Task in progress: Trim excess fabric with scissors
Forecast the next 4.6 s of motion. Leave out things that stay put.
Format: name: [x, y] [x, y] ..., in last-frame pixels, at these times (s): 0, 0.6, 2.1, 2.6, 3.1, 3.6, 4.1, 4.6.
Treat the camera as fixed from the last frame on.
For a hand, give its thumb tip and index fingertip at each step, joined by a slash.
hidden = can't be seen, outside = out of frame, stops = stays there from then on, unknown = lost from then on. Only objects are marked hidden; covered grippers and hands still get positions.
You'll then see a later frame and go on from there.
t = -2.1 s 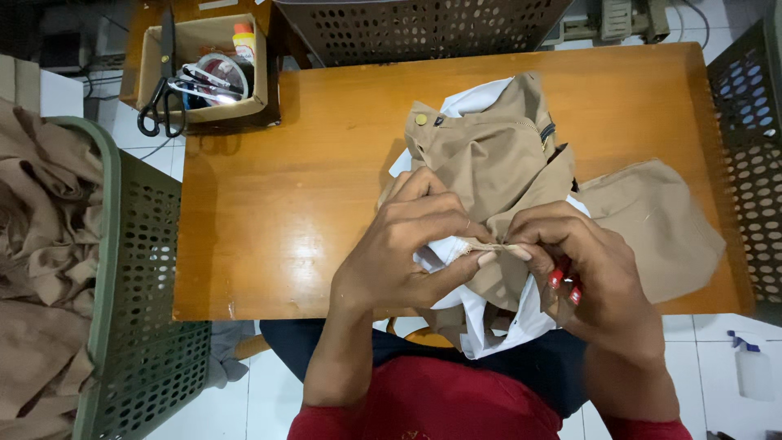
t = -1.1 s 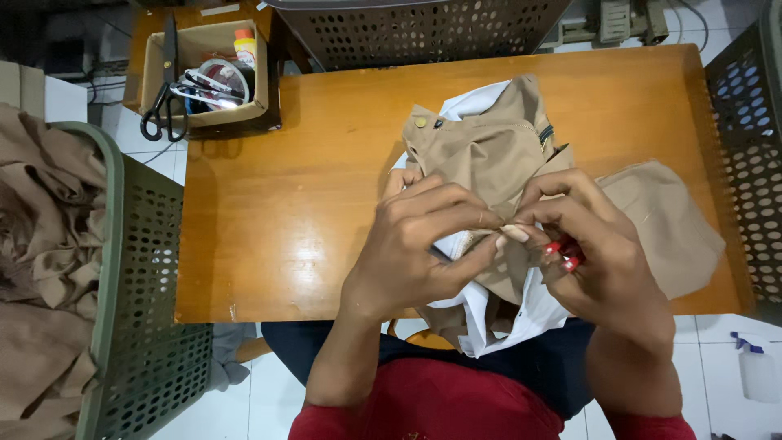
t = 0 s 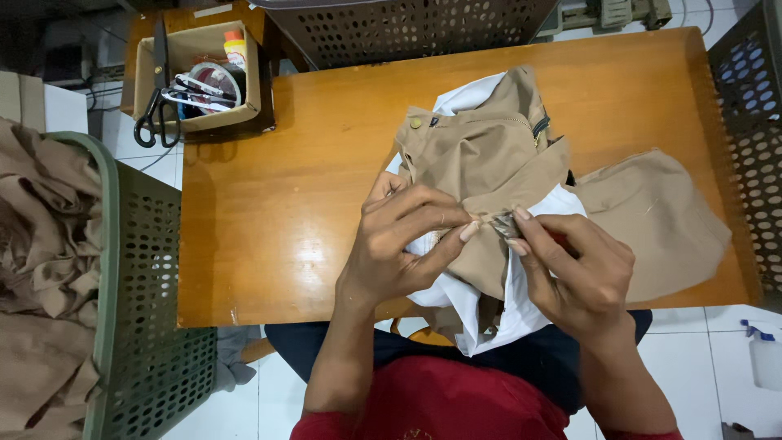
tan trousers with white pocket linings: [507, 202] [508, 201] [504, 202] [504, 201] [496, 201] [482, 205] [482, 209] [501, 209]
red-handled thread snips: [518, 232] [513, 232] [504, 226] [508, 228] [504, 226] [503, 210] [493, 192] hidden
left hand: [475, 221]/[469, 225] [477, 222]/[471, 226] [470, 212]/[463, 212] [452, 204]/[451, 199] [436, 200]/[432, 186] [421, 190]/[417, 177] [415, 188]/[408, 175] [370, 176]/[384, 183]
right hand: [522, 232]/[518, 214] [519, 229]/[514, 217] [504, 227]/[498, 216] [501, 231]/[492, 218] [483, 226]/[472, 213] [475, 212]/[465, 197] [446, 215]/[457, 170] [576, 270]/[579, 266]

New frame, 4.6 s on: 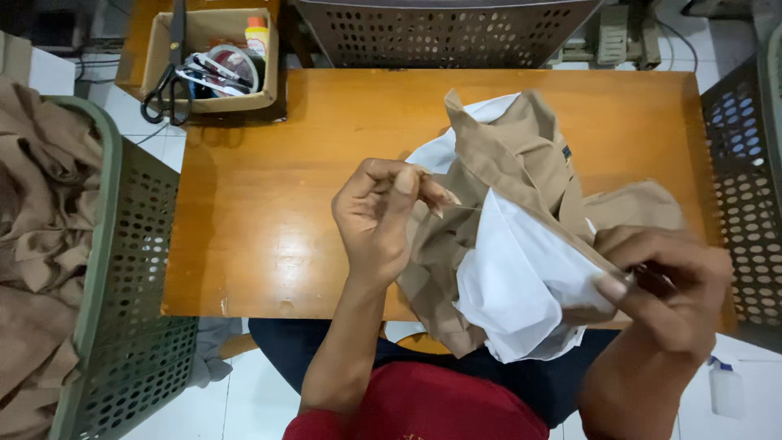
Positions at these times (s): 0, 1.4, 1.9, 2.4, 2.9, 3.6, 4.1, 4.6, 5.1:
red-handled thread snips: hidden [637, 266] [597, 259] [575, 261] [557, 265] [556, 262] [557, 261] [603, 253] [585, 248]
left hand: [410, 174]/[419, 183] [498, 252]/[496, 256] [499, 249]/[485, 260] [489, 237]/[476, 245] [493, 239]/[487, 242] [496, 233]/[488, 239] [497, 236]/[491, 239] [479, 221]/[473, 230] [371, 232]/[379, 243]
right hand: [597, 283]/[599, 280] [591, 261]/[600, 266] [565, 272]/[560, 245] [547, 278]/[538, 249] [537, 282]/[524, 259] [534, 276]/[522, 263] [534, 276]/[519, 260] [572, 274]/[569, 229] [556, 249]/[556, 245]

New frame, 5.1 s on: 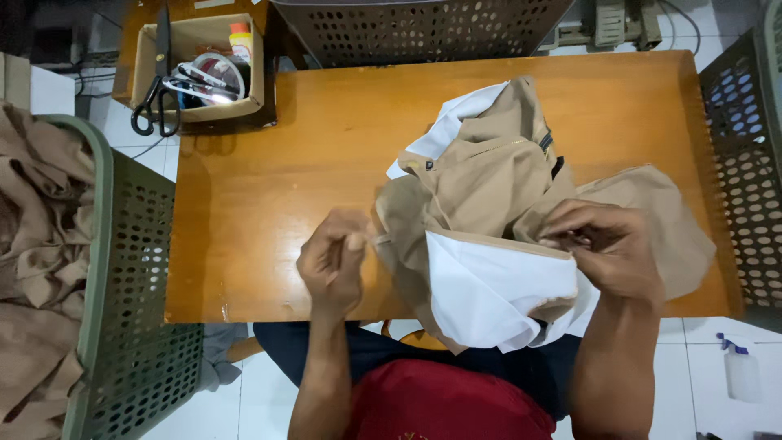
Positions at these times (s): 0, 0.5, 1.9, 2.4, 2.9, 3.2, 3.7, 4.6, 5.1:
tan trousers with white pocket linings: [511, 214] [508, 215] [491, 216] [485, 216] [475, 213] [468, 215] [471, 218] [476, 218] [478, 218]
red-handled thread snips: [577, 240] [604, 228] [548, 200] [526, 213] [491, 224] [546, 210] [560, 212] [573, 203] [550, 188]
left hand: [355, 233]/[366, 243] [413, 326]/[413, 323] [394, 221]/[387, 220] [389, 216]/[389, 209] [366, 195]/[362, 193] [356, 197]/[352, 192] [347, 202]/[338, 212] [438, 238]/[444, 221] [423, 234]/[435, 231]
right hand: [548, 241]/[547, 237] [565, 250]/[561, 220] [499, 214]/[501, 193] [475, 224]/[474, 205] [487, 206]/[471, 200] [506, 195]/[501, 197] [521, 215]/[526, 233] [524, 203]/[519, 195] [503, 186]/[499, 182]

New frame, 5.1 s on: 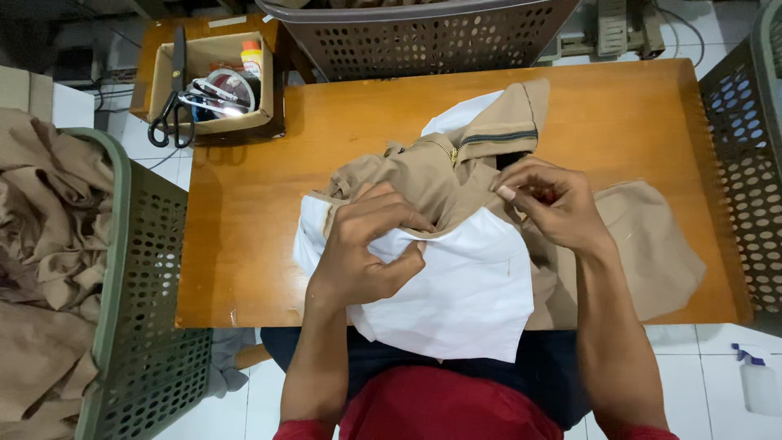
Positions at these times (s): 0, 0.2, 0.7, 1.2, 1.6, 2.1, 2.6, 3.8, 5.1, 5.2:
tan trousers with white pocket linings: [477, 224] [473, 225] [475, 227] [475, 229] [467, 233] [469, 239] [469, 238] [465, 239] stops
red-handled thread snips: [547, 194] [525, 197] [563, 190] [585, 210] [531, 227] [528, 192] [538, 201] [545, 230] [583, 215] [603, 204]
left hand: [421, 238]/[433, 235] [423, 249]/[437, 243] [390, 216]/[386, 210] [383, 218]/[373, 234] [426, 217]/[424, 187] [451, 251]/[458, 247] [417, 229]/[417, 227] [426, 224]/[426, 226] [394, 201]/[377, 216] [387, 192]/[373, 207]
right hand: [502, 193]/[497, 189] [485, 207]/[475, 187] [525, 208]/[531, 214] [545, 229]/[545, 236] [482, 222]/[484, 234] [488, 205]/[475, 190] [500, 217]/[505, 223] [505, 219]/[497, 228] [559, 201]/[538, 208] [554, 188]/[560, 198]

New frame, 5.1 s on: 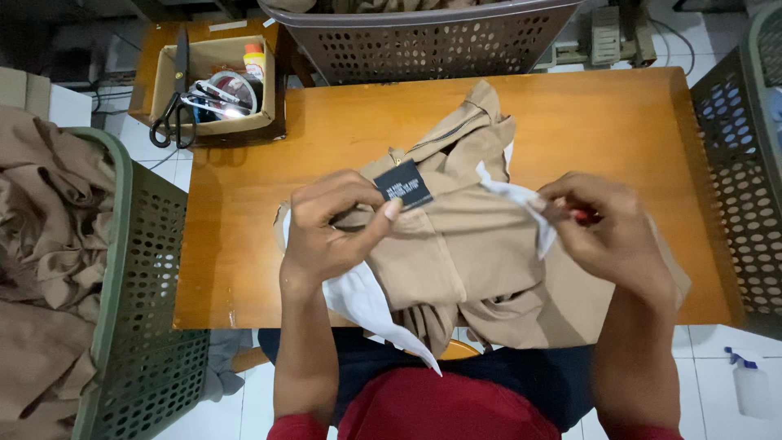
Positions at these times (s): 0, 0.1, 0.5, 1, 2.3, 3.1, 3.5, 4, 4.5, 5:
tan trousers with white pocket linings: [464, 238] [465, 238] [465, 227] [462, 232] [442, 227] [454, 233] [455, 232] [459, 233] stops
red-handled thread snips: [582, 215] [601, 204] [578, 240] [570, 228] [657, 298] [535, 177] [564, 186] [570, 250] [547, 241] [555, 168]
left hand: [399, 199]/[382, 214] [391, 191]/[377, 205] [377, 174]/[359, 147] [492, 169]/[472, 169] [369, 212]/[353, 214] [398, 265]/[371, 266] [371, 247]/[349, 243] [455, 256]/[467, 203] [447, 231]/[447, 176] [412, 246]/[460, 198]
right hand: [559, 201]/[538, 209] [553, 188]/[559, 199] [553, 198]/[564, 198] [543, 189]/[550, 202] [619, 326]/[581, 277] [500, 179]/[478, 151] [514, 200]/[516, 186] [510, 228]/[527, 231] [487, 226]/[513, 202] [511, 169]/[499, 148]

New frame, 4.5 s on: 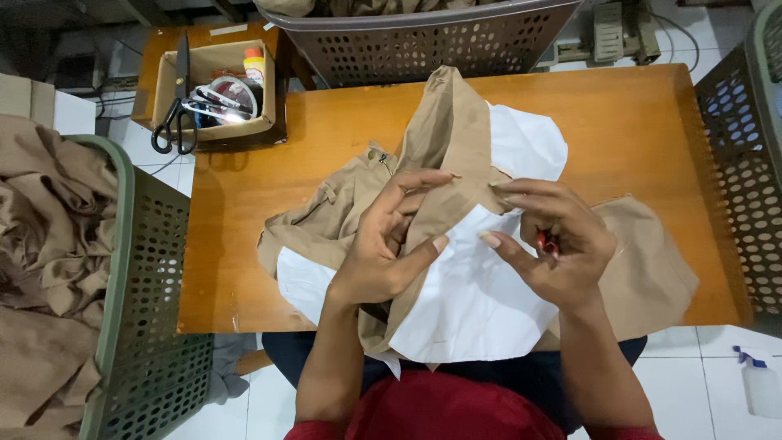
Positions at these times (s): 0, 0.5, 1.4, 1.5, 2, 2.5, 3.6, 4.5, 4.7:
tan trousers with white pocket linings: [464, 232] [462, 234] [456, 247] [455, 247] [446, 244] [447, 238] [457, 245] stops
red-handled thread snips: [549, 244] [556, 170] [503, 201] [504, 202] [620, 183] [564, 240] [294, 265] [510, 168] [515, 152]
left hand: [448, 235]/[447, 181] [413, 251]/[461, 202] [407, 244]/[421, 177] [409, 242]/[423, 175] [353, 184]/[345, 142] [339, 176]/[328, 143] [372, 240]/[362, 221] [351, 232]/[356, 241] [378, 230]/[388, 237]
right hand: [488, 230]/[514, 206] [512, 172]/[500, 151] [469, 230]/[450, 234] [470, 233]/[463, 237] [576, 168]/[584, 167] [523, 231]/[539, 209] [301, 249]/[293, 236] [462, 162]/[476, 146] [485, 154]/[488, 135]

